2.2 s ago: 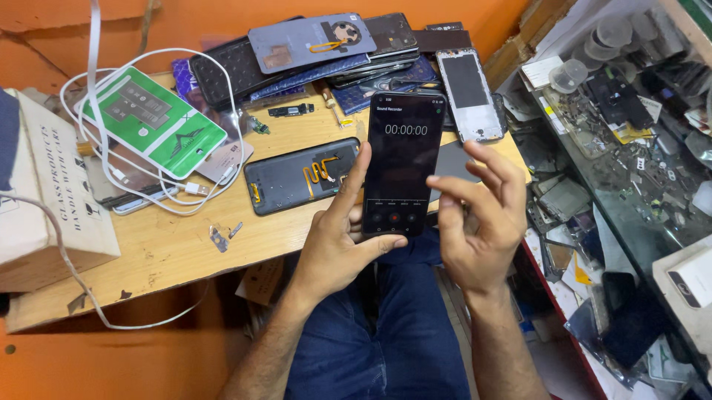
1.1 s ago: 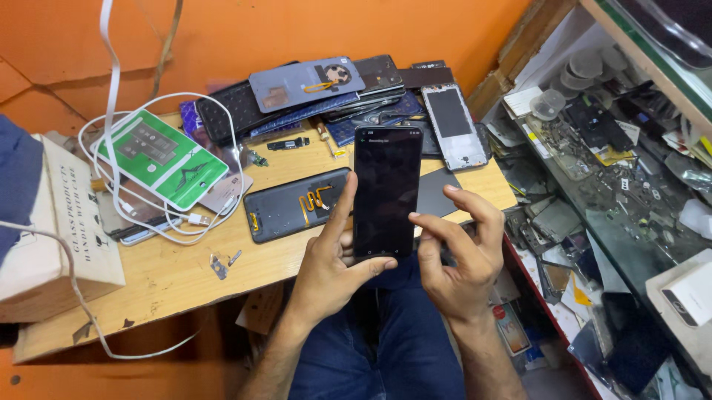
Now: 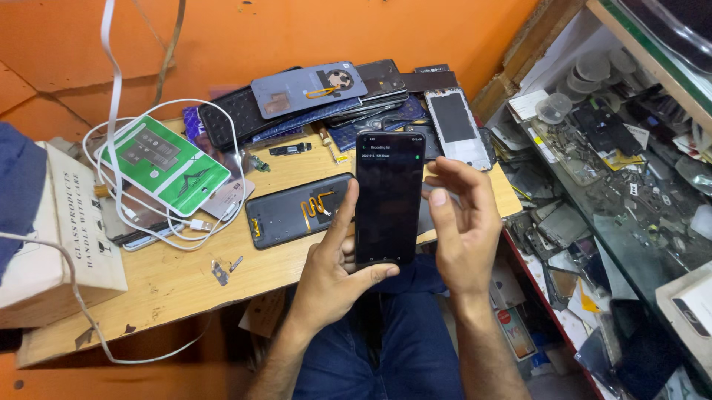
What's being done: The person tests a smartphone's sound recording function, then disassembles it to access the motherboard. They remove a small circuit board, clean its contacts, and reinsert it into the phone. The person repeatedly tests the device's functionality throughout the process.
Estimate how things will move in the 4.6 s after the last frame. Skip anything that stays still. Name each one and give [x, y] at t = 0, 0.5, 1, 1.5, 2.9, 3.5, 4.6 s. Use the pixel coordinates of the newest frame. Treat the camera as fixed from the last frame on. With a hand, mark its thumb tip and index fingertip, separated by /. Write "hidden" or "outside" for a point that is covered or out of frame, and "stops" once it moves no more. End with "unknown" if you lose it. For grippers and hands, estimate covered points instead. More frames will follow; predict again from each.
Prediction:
right hand: [437, 189]/[441, 160] [436, 196]/[433, 177] [440, 183]/[424, 180] [438, 180]/[429, 180] [443, 174]/[440, 179] [444, 174]/[440, 179] [385, 262]/[402, 207]

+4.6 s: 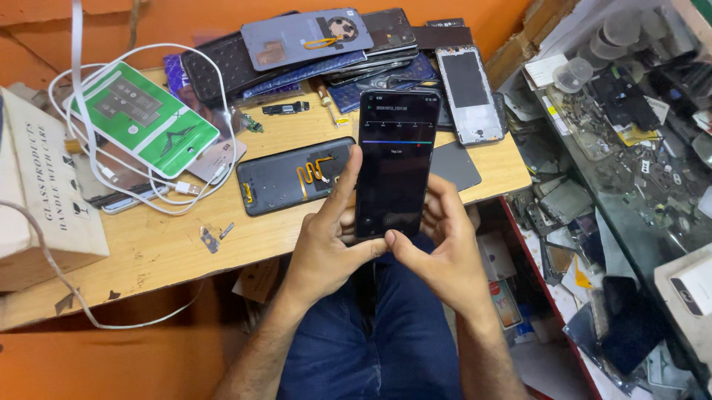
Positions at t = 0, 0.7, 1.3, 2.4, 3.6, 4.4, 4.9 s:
black smartphone with exposed battery: [394, 167] [392, 169] [391, 171] [391, 169] [385, 164] [391, 168] [480, 197]
left hand: [391, 244]/[349, 149] [389, 247]/[348, 154] [382, 241]/[341, 154] [389, 251]/[350, 161] [393, 244]/[361, 160] [400, 247]/[368, 161] [419, 267]/[442, 222]
right hand: [388, 236]/[410, 176] [381, 234]/[409, 169] [375, 243]/[411, 168] [390, 241]/[392, 211] [412, 236]/[402, 221] [393, 221]/[446, 160] [488, 234]/[459, 162]

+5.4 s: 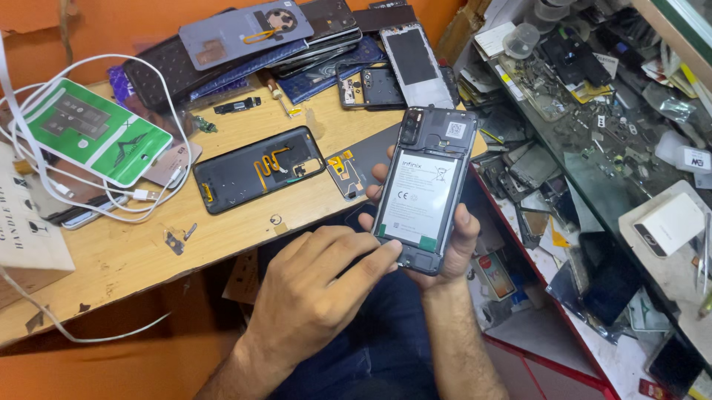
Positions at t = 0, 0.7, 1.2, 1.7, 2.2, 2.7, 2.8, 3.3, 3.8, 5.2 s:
black smartphone with exposed battery: [426, 189] [421, 200] [410, 200] [416, 201] [414, 171] [396, 199] [391, 202] [380, 200] [368, 193] [388, 198]
small black plastic speaker cover: [416, 259] [423, 272] [423, 270] [153, 230] [130, 244] stops
left hand: [389, 271]/[397, 245] [393, 277]/[403, 257] [372, 274]/[386, 259] [144, 237]/[132, 239] [304, 257]/[264, 207] [434, 277]/[390, 200] [427, 270]/[387, 199] [419, 265]/[381, 188] [401, 258]/[369, 185] [418, 255]/[366, 188]
right hand: [464, 212]/[398, 151] [461, 220]/[395, 167] [447, 218]/[400, 170] [455, 215]/[392, 180] [391, 213]/[430, 146] [416, 223]/[437, 180] [412, 230]/[426, 186] [415, 218]/[410, 209] [400, 208]/[399, 206] [421, 207]/[424, 209]

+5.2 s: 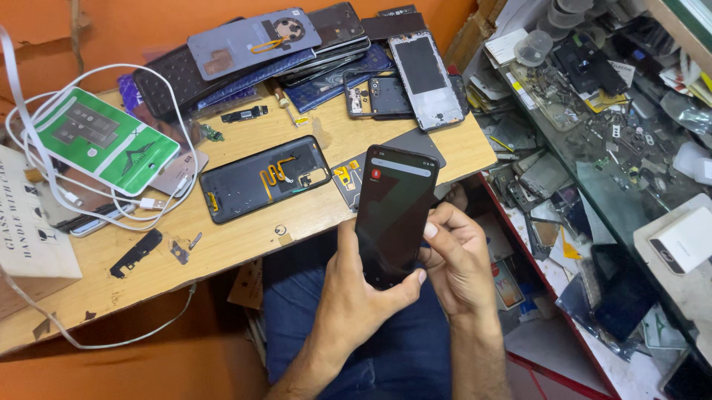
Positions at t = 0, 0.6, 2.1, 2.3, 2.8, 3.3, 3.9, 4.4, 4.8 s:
black smartphone with exposed battery: [393, 214] [398, 222] [397, 256] [382, 241] [336, 202] [315, 192] [415, 227] [423, 258] [421, 250]
left hand: [423, 275]/[370, 204] [424, 278]/[372, 219] [423, 318]/[367, 257] [403, 297]/[349, 236] [352, 251]/[300, 198] [336, 238]/[277, 192] [437, 279]/[380, 226] [451, 312]/[388, 259] [446, 301]/[386, 249]
right hand: [427, 224]/[430, 227] [431, 230]/[434, 235] [435, 262]/[434, 266] [441, 248]/[427, 229] [322, 205]/[347, 168] [307, 196]/[329, 160] [416, 245]/[445, 198] [429, 284]/[463, 235] [422, 276]/[462, 220]

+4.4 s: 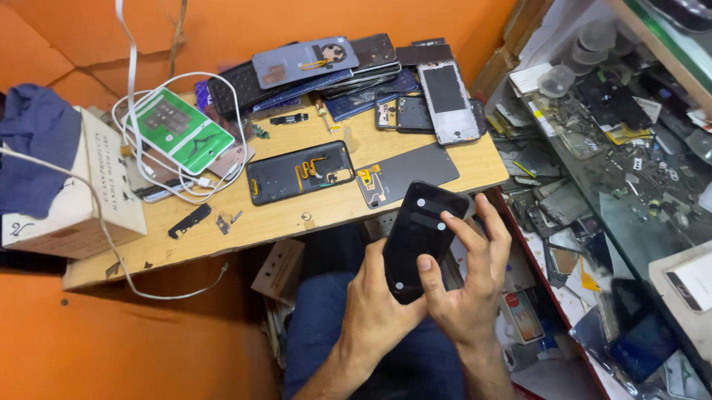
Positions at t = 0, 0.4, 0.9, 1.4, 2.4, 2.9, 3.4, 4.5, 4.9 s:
black smartphone with exposed battery: [421, 240] [419, 233] [444, 247] [445, 265] [448, 246] [482, 255] [500, 279] [480, 190] [422, 140]
gray display panel with orange flex cable: [407, 174] [407, 174] [407, 174] [407, 174] [407, 174] [407, 174] [410, 191] [166, 126] [166, 129]
small green circuit board: hidden hidden hidden hidden hidden hidden [467, 319] [450, 234] [394, 174]
left hand: [439, 288]/[391, 238] [436, 279]/[390, 229] [459, 294]/[415, 237] [455, 312]/[412, 257] [458, 286]/[418, 236] [477, 328]/[464, 257] [394, 232]/[399, 218] [230, 143]/[222, 138] [372, 183]/[371, 167]
right hand: [419, 254]/[450, 216] [413, 245]/[449, 202] [436, 254]/[467, 211] [483, 285]/[508, 255] [488, 254]/[494, 213] [500, 255]/[460, 220] [534, 279]/[475, 235] [529, 175]/[447, 142] [462, 123]/[397, 90]

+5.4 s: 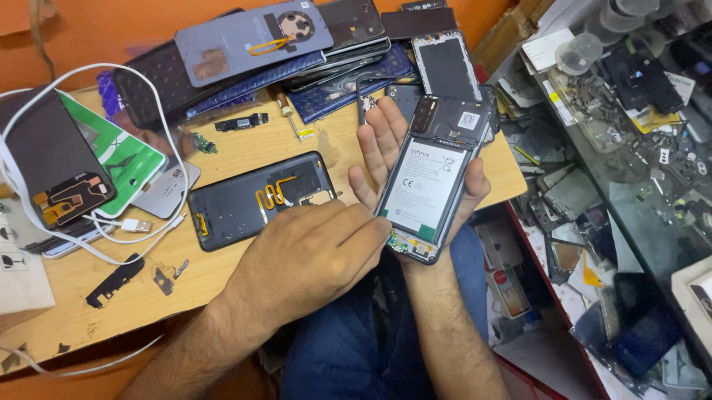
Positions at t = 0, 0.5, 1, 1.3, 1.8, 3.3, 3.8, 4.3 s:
black smartphone with exposed battery: [432, 178] [442, 181] [447, 185] [449, 186] [450, 188] [441, 190] [440, 191] [454, 195]
small green circuit board: [400, 243] [413, 243] [424, 251] [426, 254] [428, 256] [418, 257] [429, 262] [225, 266]
left hand: [377, 251]/[377, 231] [381, 244]/[378, 240] [400, 248]/[388, 247] [400, 248]/[390, 247] [401, 246]/[392, 248] [407, 255]/[402, 240] [416, 277]/[421, 257] [223, 260]/[216, 256]
right hand: [486, 165]/[391, 115] [491, 166]/[404, 119] [496, 169]/[412, 128] [498, 169]/[410, 125] [501, 169]/[410, 128] [490, 167]/[403, 137] [492, 170]/[398, 139] [498, 172]/[415, 147]

